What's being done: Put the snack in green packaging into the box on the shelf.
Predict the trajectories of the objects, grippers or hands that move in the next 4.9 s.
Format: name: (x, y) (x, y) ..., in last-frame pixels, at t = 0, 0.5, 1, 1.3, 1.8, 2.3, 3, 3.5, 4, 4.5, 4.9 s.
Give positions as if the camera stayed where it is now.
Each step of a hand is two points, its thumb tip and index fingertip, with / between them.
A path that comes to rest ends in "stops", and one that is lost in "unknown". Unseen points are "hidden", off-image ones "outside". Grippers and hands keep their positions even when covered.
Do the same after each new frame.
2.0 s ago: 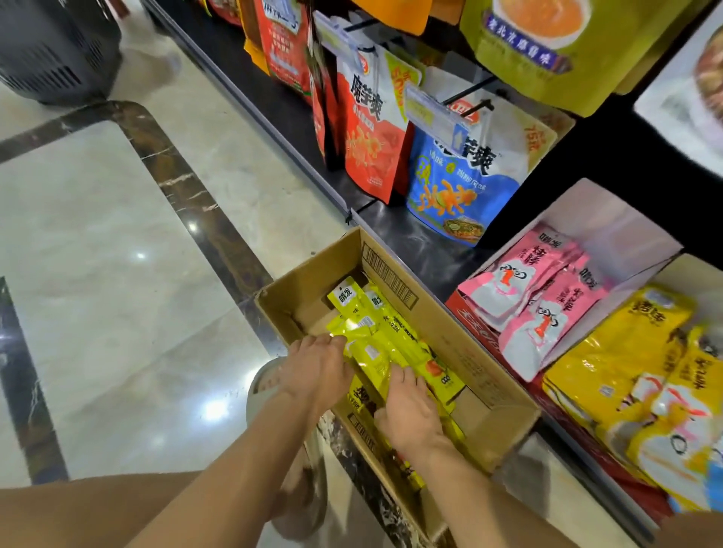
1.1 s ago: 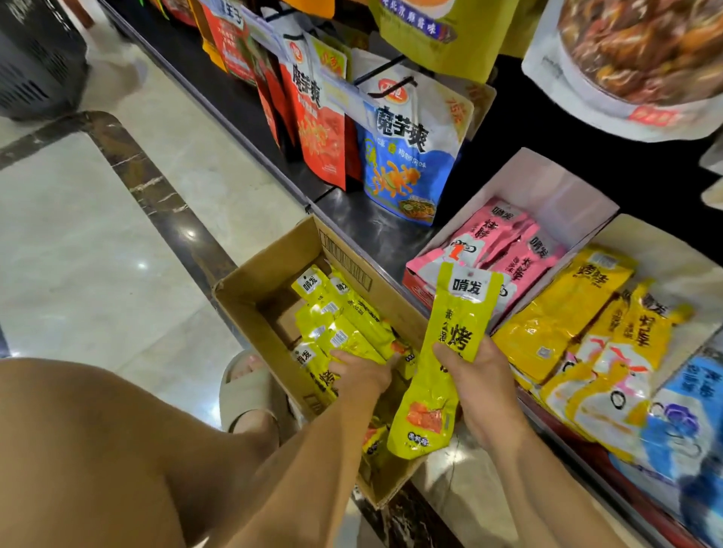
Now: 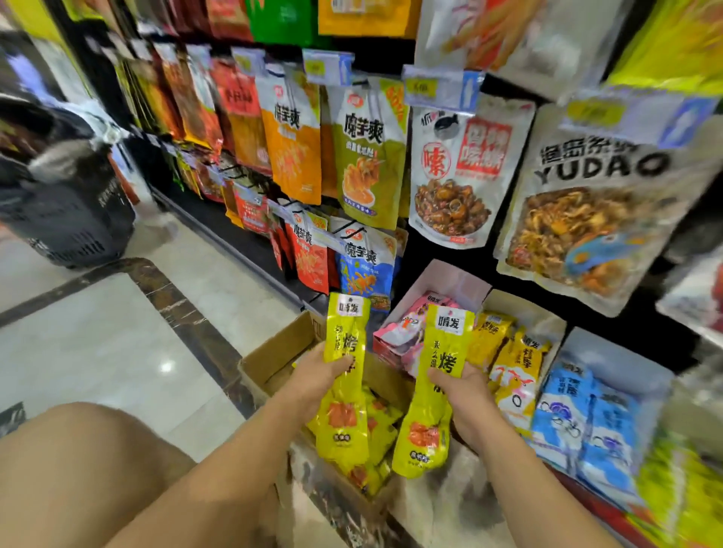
green snack packet: (435, 390) (548, 442) outside outside outside outside outside (654, 493) (680, 485) (710, 497) (710, 497)
green snack packet: (345, 379) (463, 405) (600, 495) (680, 532) outside outside outside stops
left hand: (352, 362)/(355, 353) (468, 383)/(470, 365) (613, 471)/(609, 461) (676, 523)/(680, 507) outside/(707, 477) outside/(682, 495) (655, 479)/(653, 434) (648, 471)/(647, 425) (661, 486)/(655, 455) (598, 477)/(586, 441) (499, 427)/(483, 401)
right hand: (425, 374)/(429, 363) (537, 412)/(542, 401) (696, 536)/(710, 529) outside outside outside outside (660, 458)/(679, 467) (687, 486)/(708, 480) (665, 515)/(688, 488) (574, 455)/(597, 421)

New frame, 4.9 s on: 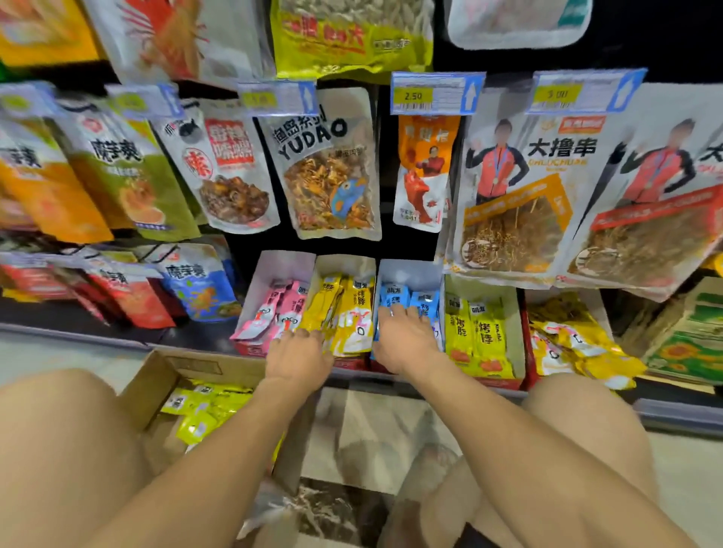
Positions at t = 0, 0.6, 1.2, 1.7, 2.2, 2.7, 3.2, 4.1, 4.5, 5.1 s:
green snack packet: hidden hidden (228, 451) (228, 457) (223, 421) (237, 401) (236, 382) (252, 336) (330, 325) (458, 347)
green snack packet: hidden hidden hidden hidden hidden (209, 430) (221, 433) (154, 371) (263, 338) (400, 335)
left hand: (328, 351)/(316, 340) (187, 403)/(177, 395) (181, 424)/(176, 422) (179, 433)/(175, 435) (185, 427)/(183, 426) (229, 416)/(211, 427) (237, 433)/(198, 437) (175, 372)/(170, 349) (279, 343)/(279, 324) (411, 341)/(410, 331)
right hand: (378, 341)/(387, 313) (235, 383)/(240, 357) (232, 454)/(242, 425) (239, 465)/(244, 441) (234, 428)/(238, 407) (242, 402)/(246, 386) (240, 385)/(246, 367) (256, 348)/(258, 328) (330, 333)/(336, 316) (455, 356)/(461, 344)

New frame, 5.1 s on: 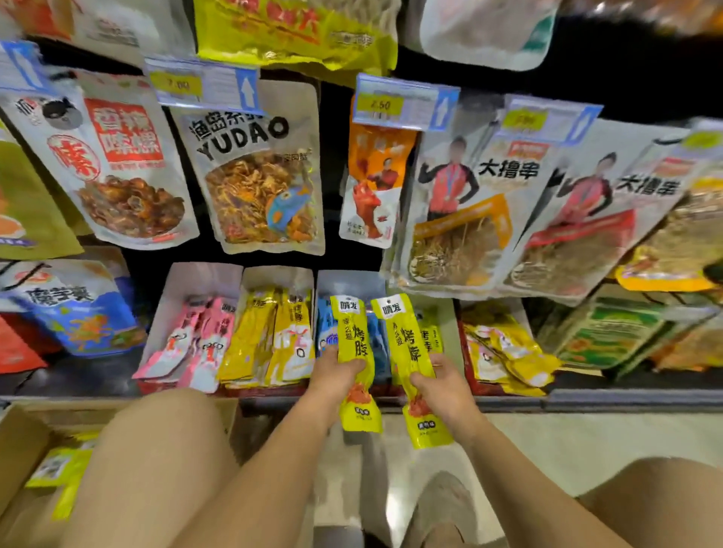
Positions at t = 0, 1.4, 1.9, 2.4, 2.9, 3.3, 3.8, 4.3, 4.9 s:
green snack packet: (412, 367) (476, 363) (416, 353) (404, 347) stops
green snack packet: (355, 362) (440, 344) stops
left hand: (364, 366)/(363, 353) (429, 343)/(417, 331) (388, 339)/(381, 327) (388, 338)/(383, 330) (376, 360)/(364, 349) (303, 390)/(291, 364) (172, 438)/(153, 422) (64, 502)/(45, 489) (67, 504)/(58, 500)
right hand: (412, 379)/(417, 365) (473, 366)/(476, 361) (414, 346)/(428, 341) (399, 348)/(417, 342) (403, 368)/(413, 347) (347, 400)/(353, 364) (224, 411)/(234, 369) (132, 475)/(135, 439) (132, 492)/(139, 444)

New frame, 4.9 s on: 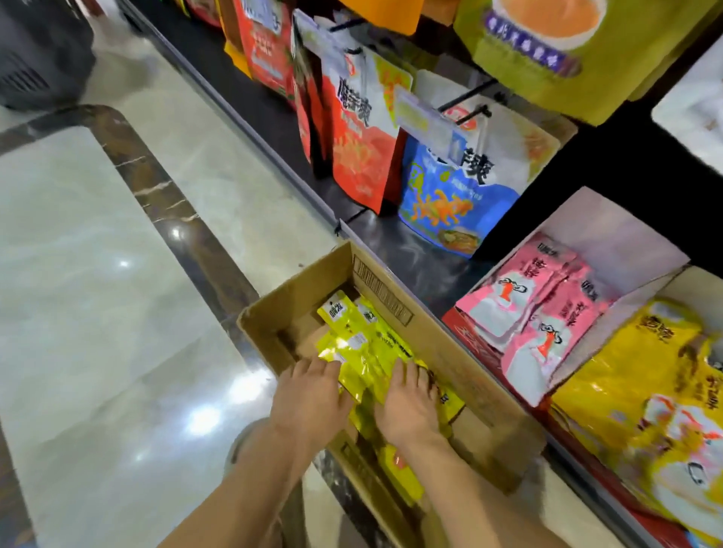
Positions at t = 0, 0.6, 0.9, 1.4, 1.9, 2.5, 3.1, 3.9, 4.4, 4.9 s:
green snack packet: hidden (387, 382) (391, 404) (438, 422) (444, 376) (482, 376) outside outside outside outside
green snack packet: hidden (362, 348) (362, 348) (362, 348) (378, 352) (403, 369) (557, 497) outside outside outside
left hand: (348, 387)/(338, 363) (345, 383)/(337, 360) (348, 384)/(339, 366) (384, 399)/(350, 376) (384, 385)/(344, 364) (385, 375)/(371, 349) (546, 408)/(555, 394) outside outside outside
right hand: (378, 399)/(403, 356) (392, 421)/(394, 374) (394, 442)/(392, 396) (422, 417)/(433, 381) (446, 426)/(462, 391) (477, 423)/(513, 380) (721, 503)/(713, 445) outside outside outside

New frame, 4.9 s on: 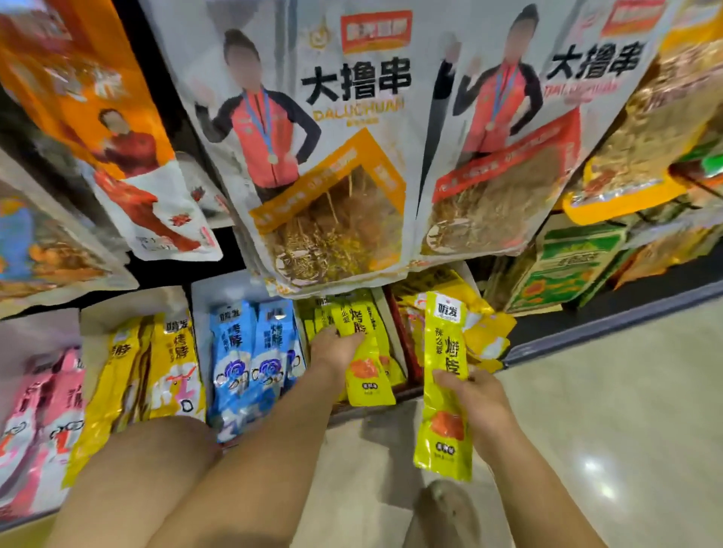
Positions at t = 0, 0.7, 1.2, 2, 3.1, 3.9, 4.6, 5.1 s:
green snack packet: (445, 384) (443, 367) (369, 363) (327, 352) (326, 344) stops
green snack packet: (361, 348) (376, 341) (369, 338) (359, 334) stops
left hand: (362, 328)/(335, 324) (377, 326)/(347, 322) (300, 338)/(293, 336) (299, 333)/(290, 330) outside outside outside outside
right hand: (434, 375)/(433, 371) (434, 354)/(434, 347) (360, 341)/(364, 338) (322, 344)/(342, 324) outside/(33, 493) outside outside outside

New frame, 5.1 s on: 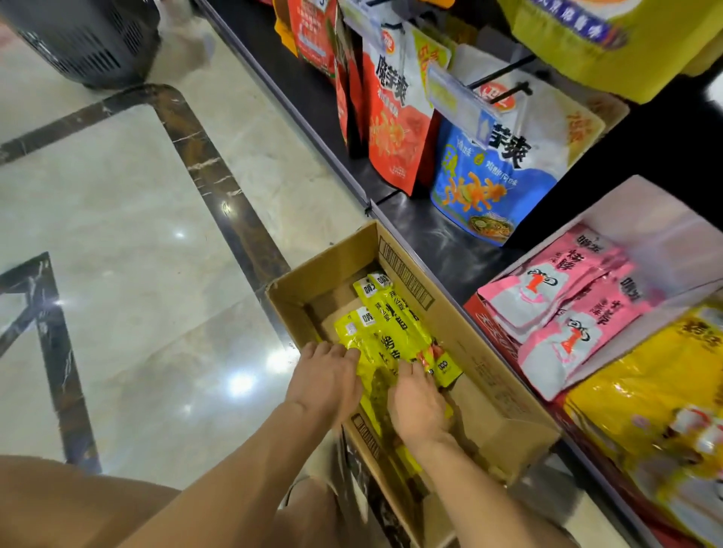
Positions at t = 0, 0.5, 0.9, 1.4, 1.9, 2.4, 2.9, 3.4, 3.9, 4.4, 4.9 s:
green snack packet: (404, 390) (461, 381) (476, 390) (488, 380) (555, 399) outside outside outside outside outside outside
green snack packet: (371, 379) (386, 387) (388, 389) (392, 388) (406, 376) (673, 513) outside outside outside outside outside
left hand: (358, 374)/(353, 358) (390, 369)/(364, 344) (415, 364)/(356, 337) (400, 371)/(360, 352) (407, 346)/(401, 337) (632, 417)/(633, 366) outside outside outside outside outside
right hand: (398, 385)/(399, 361) (459, 381)/(452, 369) (474, 391)/(472, 373) (488, 384)/(481, 368) (557, 401)/(548, 376) outside outside outside outside outside outside

